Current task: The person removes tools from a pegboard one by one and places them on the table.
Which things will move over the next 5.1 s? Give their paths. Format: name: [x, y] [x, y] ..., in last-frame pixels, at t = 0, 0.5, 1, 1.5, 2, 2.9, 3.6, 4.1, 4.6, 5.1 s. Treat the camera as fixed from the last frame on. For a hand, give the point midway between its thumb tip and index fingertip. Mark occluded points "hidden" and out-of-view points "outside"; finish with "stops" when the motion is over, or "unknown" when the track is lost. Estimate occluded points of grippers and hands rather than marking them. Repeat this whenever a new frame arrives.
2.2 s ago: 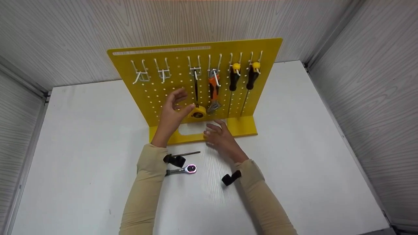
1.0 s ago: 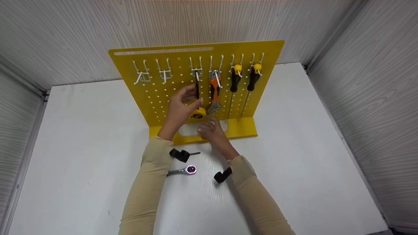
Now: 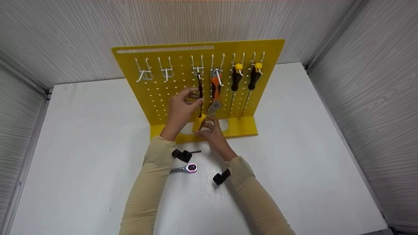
yellow tape measure with black strap: [200, 122] [200, 124] [200, 125] [201, 126] [202, 127] [203, 131] [200, 139] [199, 145] [199, 154] [200, 162]
left hand: [200, 92] [200, 94] [200, 95] [201, 95] [194, 97] [176, 111] [161, 124] [156, 137] [155, 150] [155, 161]
right hand: [198, 120] [197, 122] [197, 123] [198, 123] [200, 123] [200, 128] [197, 137] [195, 142] [197, 151] [197, 161]

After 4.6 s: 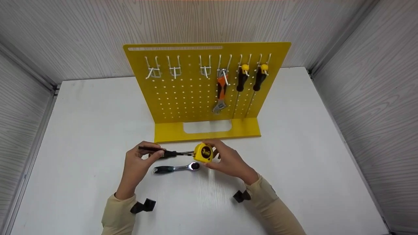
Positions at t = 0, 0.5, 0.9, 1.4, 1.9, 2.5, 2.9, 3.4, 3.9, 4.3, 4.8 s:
yellow tape measure with black strap: [203, 153] [203, 161] [204, 167] [203, 172] [204, 177] stops
left hand: [160, 147] [159, 158] [158, 165] [155, 172] [153, 179] [154, 180] [154, 181] [155, 182] [153, 180] [148, 177] [148, 169]
right hand: [201, 150] [201, 159] [202, 164] [201, 170] [201, 174] [202, 176] [202, 176] [201, 177] [201, 177] [203, 176] [207, 165]

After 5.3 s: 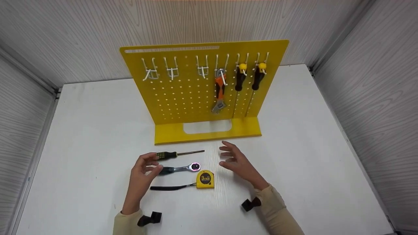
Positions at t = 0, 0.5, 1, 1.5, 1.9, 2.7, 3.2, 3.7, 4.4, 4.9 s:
left hand: [158, 156] [169, 145] [183, 132] [190, 112] [201, 103] [211, 91] [215, 89] [217, 91] stops
right hand: [218, 149] [225, 140] [224, 132] [224, 125] [221, 117] [219, 109] [219, 109] [218, 110] [216, 118] [216, 122]

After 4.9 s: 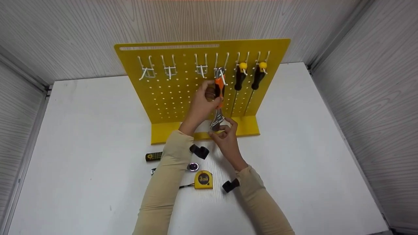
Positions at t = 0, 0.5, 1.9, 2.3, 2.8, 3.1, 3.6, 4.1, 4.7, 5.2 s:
orange-handled adjustable wrench: [219, 99] [221, 99] [228, 110] [231, 113] [232, 116] [232, 118] [230, 124] [231, 127] [231, 130] [233, 132]
left hand: [218, 88] [220, 87] [226, 98] [229, 102] [229, 108] [228, 110] [221, 116] [218, 119] [216, 126] [216, 130]
right hand: [214, 122] [218, 123] [224, 127] [227, 128] [233, 129] [237, 129] [235, 132] [244, 130] [250, 131] [254, 131]

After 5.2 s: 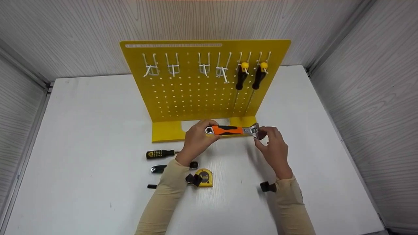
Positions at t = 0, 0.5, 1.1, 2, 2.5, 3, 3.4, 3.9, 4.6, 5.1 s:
orange-handled adjustable wrench: [233, 131] [234, 134] [235, 139] [234, 145] stops
left hand: [216, 129] [217, 133] [217, 138] [217, 144] [216, 145] [216, 146] [216, 144] [219, 137] [221, 119] [224, 105]
right hand: [254, 131] [255, 134] [254, 140] [254, 145] [253, 146] [253, 146] [253, 145] [255, 143] [247, 130] [239, 125]

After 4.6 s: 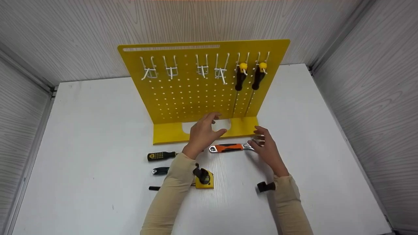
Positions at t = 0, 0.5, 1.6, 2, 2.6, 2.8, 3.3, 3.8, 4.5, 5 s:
black screwdriver with yellow cap: [239, 87] [239, 87] [239, 87] [239, 87] [239, 90] [240, 92] [242, 94] [243, 94] [245, 97] [249, 101]
left hand: [221, 120] [223, 106] [235, 91] [236, 90] [236, 90] [237, 90] [239, 86] [240, 84] [242, 88] [246, 91]
right hand: [248, 131] [240, 126] [229, 114] [230, 112] [229, 121] [230, 125] [233, 133] [235, 134] [236, 139] [240, 139]

